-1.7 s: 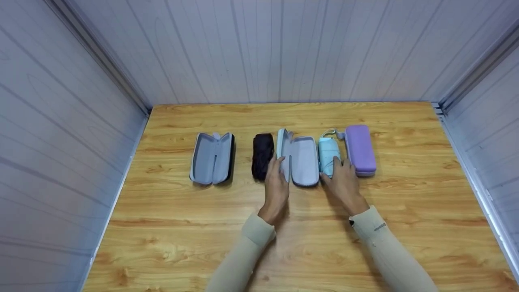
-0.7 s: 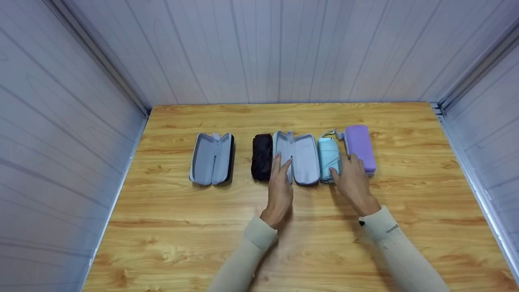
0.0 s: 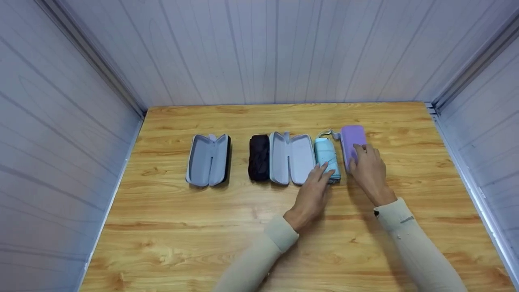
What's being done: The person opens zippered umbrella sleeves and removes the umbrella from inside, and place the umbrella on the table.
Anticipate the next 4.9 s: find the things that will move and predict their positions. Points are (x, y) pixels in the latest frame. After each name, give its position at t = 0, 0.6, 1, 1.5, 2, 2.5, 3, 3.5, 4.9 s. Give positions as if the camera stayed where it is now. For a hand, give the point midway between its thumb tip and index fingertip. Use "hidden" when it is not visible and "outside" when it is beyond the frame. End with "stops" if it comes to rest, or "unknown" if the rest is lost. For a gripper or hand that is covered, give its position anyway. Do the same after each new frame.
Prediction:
purple zippered umbrella case: (355, 150) (355, 150) (355, 150) (355, 151) (355, 157) (358, 162) (357, 166) (358, 168) (363, 176)
left hand: (328, 176) (349, 180) (356, 178) (355, 176) (356, 178) (355, 182) (358, 189) (360, 189) (357, 194)
right hand: (350, 150) (361, 146) (363, 144) (364, 143) (365, 141) (367, 140) (367, 140) (362, 141) (362, 153)

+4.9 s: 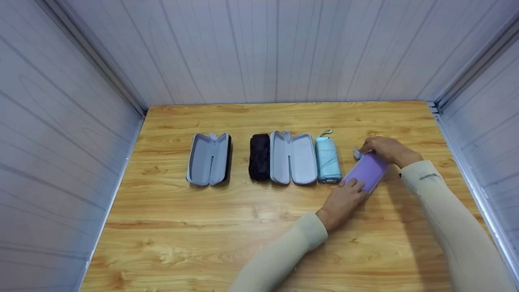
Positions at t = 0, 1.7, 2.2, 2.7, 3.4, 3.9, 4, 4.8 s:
right hand: (363, 153) (372, 158) (375, 157) (380, 156) (387, 158) (390, 161) (390, 163) (389, 169)

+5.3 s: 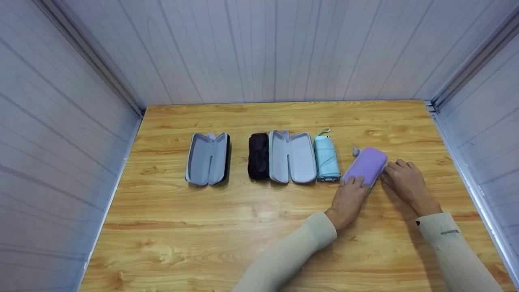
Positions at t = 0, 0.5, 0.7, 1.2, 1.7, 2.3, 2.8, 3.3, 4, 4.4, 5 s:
right hand: (381, 170) (378, 173) (376, 175) (375, 179) (372, 185) (370, 191) (372, 192) (381, 194) (382, 200) (380, 201) (389, 204)

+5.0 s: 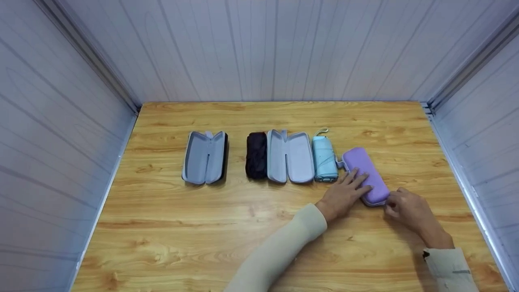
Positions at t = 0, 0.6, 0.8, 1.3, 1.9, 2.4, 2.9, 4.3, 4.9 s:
right hand: (385, 205) (400, 202) (402, 200) (399, 206) (397, 207) (398, 205) (398, 206) (383, 203) (375, 200)

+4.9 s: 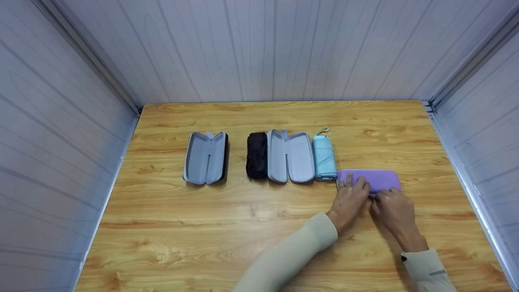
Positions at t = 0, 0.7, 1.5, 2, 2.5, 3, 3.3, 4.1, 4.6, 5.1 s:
purple zippered umbrella case: (369, 183) (369, 183) (368, 182) (369, 183) (368, 183) (368, 185) (367, 187) (366, 190) (363, 191) (362, 192)
right hand: (376, 199) (364, 197) (363, 196) (370, 192) (374, 185) (375, 187) (375, 190) (375, 199) (370, 202) (365, 204)

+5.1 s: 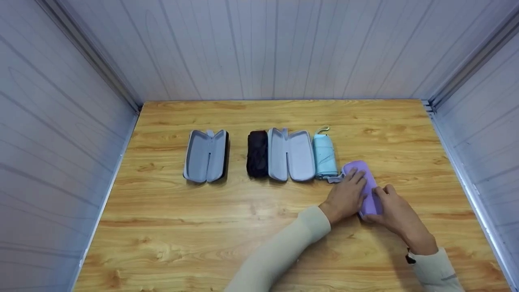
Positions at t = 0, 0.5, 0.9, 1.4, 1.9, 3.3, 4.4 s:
left hand: (364, 184) (364, 184) (365, 188) (377, 207) (379, 210) (368, 198) (344, 194)
right hand: (365, 202) (362, 202) (365, 201) (380, 198) (381, 199) (383, 200) (389, 199)

